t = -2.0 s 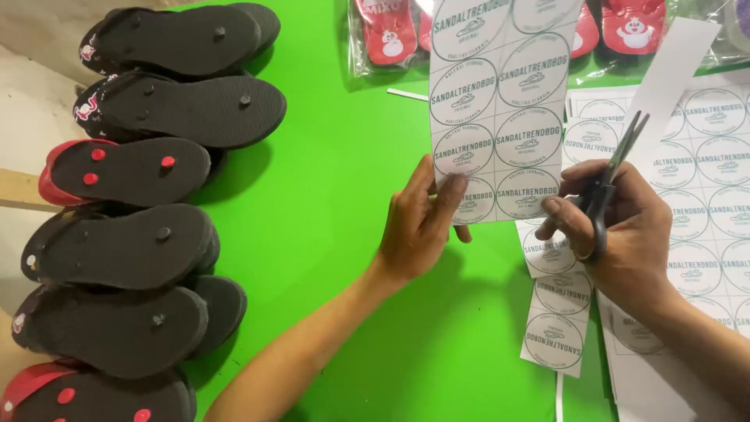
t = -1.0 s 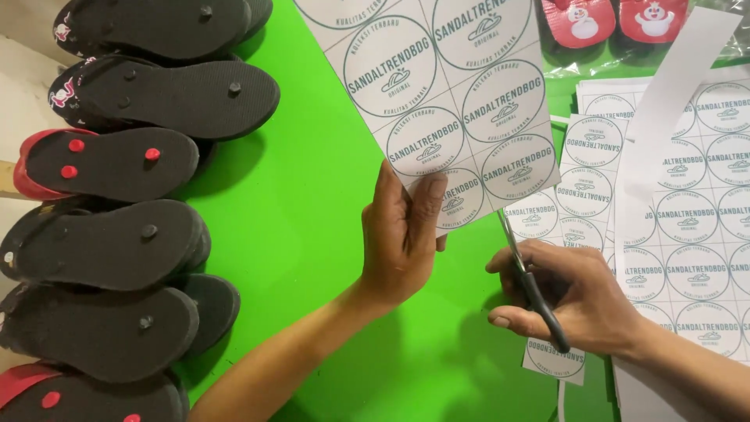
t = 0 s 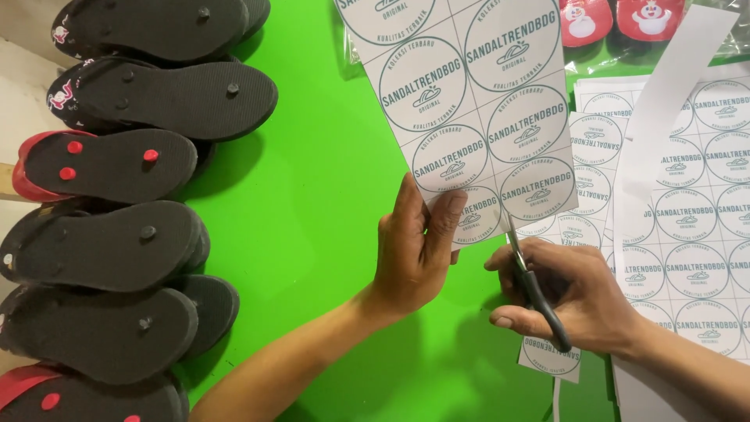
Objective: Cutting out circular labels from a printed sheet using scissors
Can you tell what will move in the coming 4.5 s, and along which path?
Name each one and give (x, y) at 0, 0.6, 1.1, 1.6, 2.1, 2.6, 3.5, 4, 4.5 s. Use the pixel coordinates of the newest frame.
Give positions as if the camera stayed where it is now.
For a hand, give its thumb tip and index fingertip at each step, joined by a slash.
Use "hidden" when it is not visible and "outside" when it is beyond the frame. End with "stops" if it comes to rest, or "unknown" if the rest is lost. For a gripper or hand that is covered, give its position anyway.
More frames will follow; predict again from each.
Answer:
printed sheet of round labels: (471, 115) (471, 117) (470, 117) (469, 115) (483, 119) (482, 119) (493, 124) (498, 127) (480, 121)
left hand: (455, 203)/(454, 194) (458, 204)/(455, 188) (458, 204)/(456, 186) (456, 202)/(454, 180) (467, 209)/(469, 183) (465, 210)/(466, 177) (473, 214)/(476, 191) (479, 221)/(478, 194) (471, 213)/(466, 179)
right hand: (495, 321)/(494, 273) (496, 324)/(493, 273) (496, 317)/(495, 272) (495, 314)/(494, 273) (493, 314)/(495, 268) (495, 310)/(495, 273) (494, 305)/(496, 271) (497, 312)/(532, 303) (501, 314)/(494, 272)

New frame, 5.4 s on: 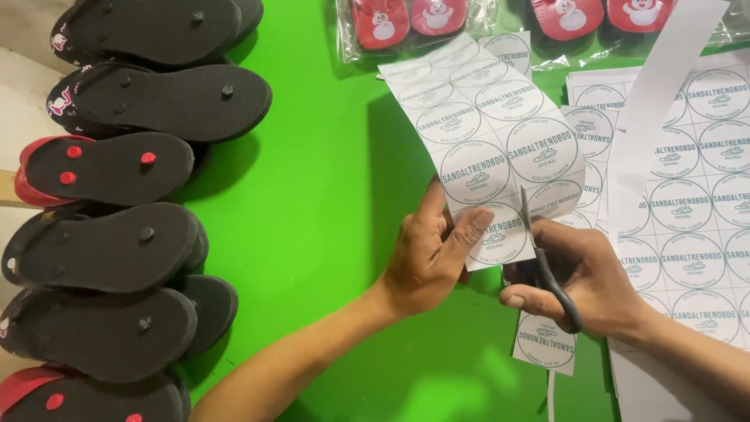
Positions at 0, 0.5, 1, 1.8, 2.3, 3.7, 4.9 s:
black-handled scissors: (540, 258) (538, 258) (536, 254) (535, 252) (535, 250) (523, 269) (524, 276)
printed sheet of round labels: (492, 143) (490, 144) (488, 143) (488, 146) (491, 149) (449, 146) (457, 152)
left hand: (486, 216)/(487, 191) (486, 216)/(485, 193) (485, 214)/(483, 191) (488, 221)/(486, 202) (492, 228)/(488, 213) (448, 191)/(445, 206) (442, 184)/(450, 180)
right hand: (504, 300)/(521, 274) (501, 295)/(522, 279) (497, 293)/(504, 272) (497, 288)/(511, 276) (498, 286)/(510, 266) (487, 314)/(506, 286) (493, 322)/(525, 297)

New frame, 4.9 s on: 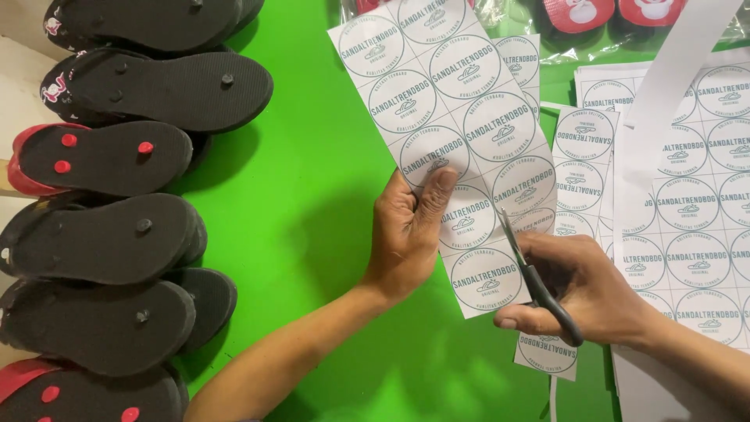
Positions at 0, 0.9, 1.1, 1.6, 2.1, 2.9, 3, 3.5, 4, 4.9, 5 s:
black-handled scissors: (530, 274) (533, 269) (532, 270) (533, 268) (533, 265) (534, 264) (534, 262) (535, 259) (529, 265) stops
printed sheet of round labels: (464, 147) (481, 164) (481, 164) (484, 168) (489, 172) (499, 180) (499, 178) (504, 186) (490, 189) stops
left hand: (449, 179)/(456, 176) (472, 203)/(462, 217) (471, 203)/(459, 221) (475, 204)/(464, 222) (477, 207)/(463, 226) (484, 215)/(476, 232) (484, 214)/(478, 225) (492, 221)/(488, 230) (467, 187)/(472, 169) (472, 197)/(474, 194) (475, 199)/(477, 193)
right hand: (497, 321)/(530, 296) (511, 293)/(538, 294) (516, 287)/(535, 295) (507, 286)/(510, 284) (518, 284)/(534, 289) (524, 306)/(518, 282) (514, 299)/(523, 284) (519, 298)/(506, 262) (494, 298)/(492, 265) (494, 297)/(485, 252) (494, 292)/(491, 263)

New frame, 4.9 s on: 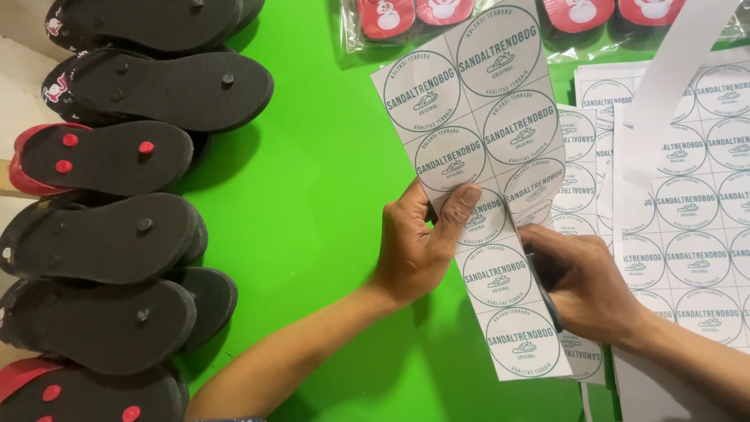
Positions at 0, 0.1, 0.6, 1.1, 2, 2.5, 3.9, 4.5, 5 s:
printed sheet of round labels: (490, 190) (492, 192) (487, 190) (491, 199) (489, 206) (487, 206) (496, 226) stops
left hand: (472, 195)/(474, 193) (475, 198)/(478, 192) (473, 198)/(474, 198) (479, 204)/(478, 200) (481, 212)/(481, 206) (479, 210)/(481, 198) (496, 231)/(498, 220) (479, 221)/(463, 248) (474, 217)/(462, 249)
right hand: (494, 295)/(485, 251) (495, 290)/(491, 261) (493, 289)/(497, 275) (510, 280)/(525, 284) (502, 283)/(515, 280) (502, 289)/(497, 267) (509, 293)/(513, 261) (510, 278)/(506, 248) (521, 300)/(511, 250)

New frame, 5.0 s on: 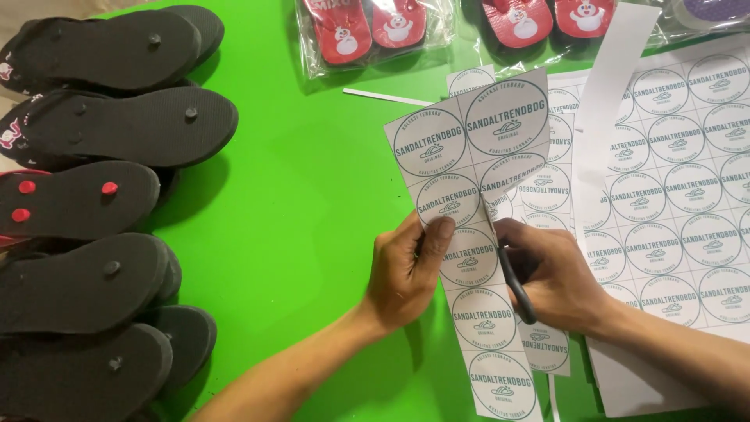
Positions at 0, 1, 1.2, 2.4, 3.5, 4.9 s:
printed sheet of round labels: (466, 234) (466, 237) (466, 238) (467, 242) (474, 248) (478, 258)
left hand: (444, 227)/(436, 259) (449, 229)/(444, 258) (445, 230)/(444, 254) (451, 221)/(441, 255) (466, 224)/(449, 258) (472, 226)/(448, 264)
right hand: (495, 303)/(484, 255) (486, 291)/(470, 245) (493, 291)/(476, 248) (482, 287)/(476, 252) (478, 286)/(475, 240) (476, 278)/(479, 234)

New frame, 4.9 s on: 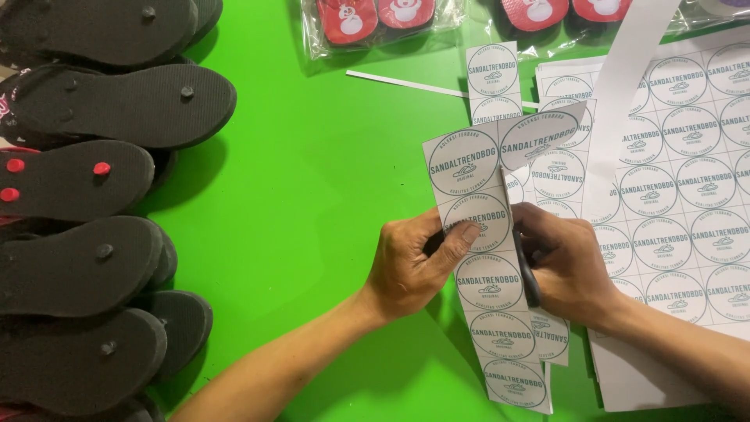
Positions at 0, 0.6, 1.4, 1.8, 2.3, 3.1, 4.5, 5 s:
black-handled scissors: (518, 241) (520, 240) (518, 243) (516, 240) (521, 237) (522, 231) (524, 228) (554, 198)
printed sheet of round labels: (485, 252) (489, 262) (488, 271) (487, 272) (493, 279) (493, 282) (495, 285) (474, 292)
left hand: (480, 218)/(453, 257) (487, 222)/(455, 262) (471, 215)/(459, 250) (471, 212)/(460, 247) (477, 221)/(466, 254) (472, 232)/(486, 220) (478, 237)/(490, 222) (482, 237)/(451, 258)
right hand: (481, 272)/(485, 226) (482, 269)/(480, 224) (486, 274)/(487, 233) (484, 267)/(482, 232) (491, 280)/(486, 227) (486, 254)/(493, 227) (485, 251)/(487, 219) (506, 229)/(522, 203)

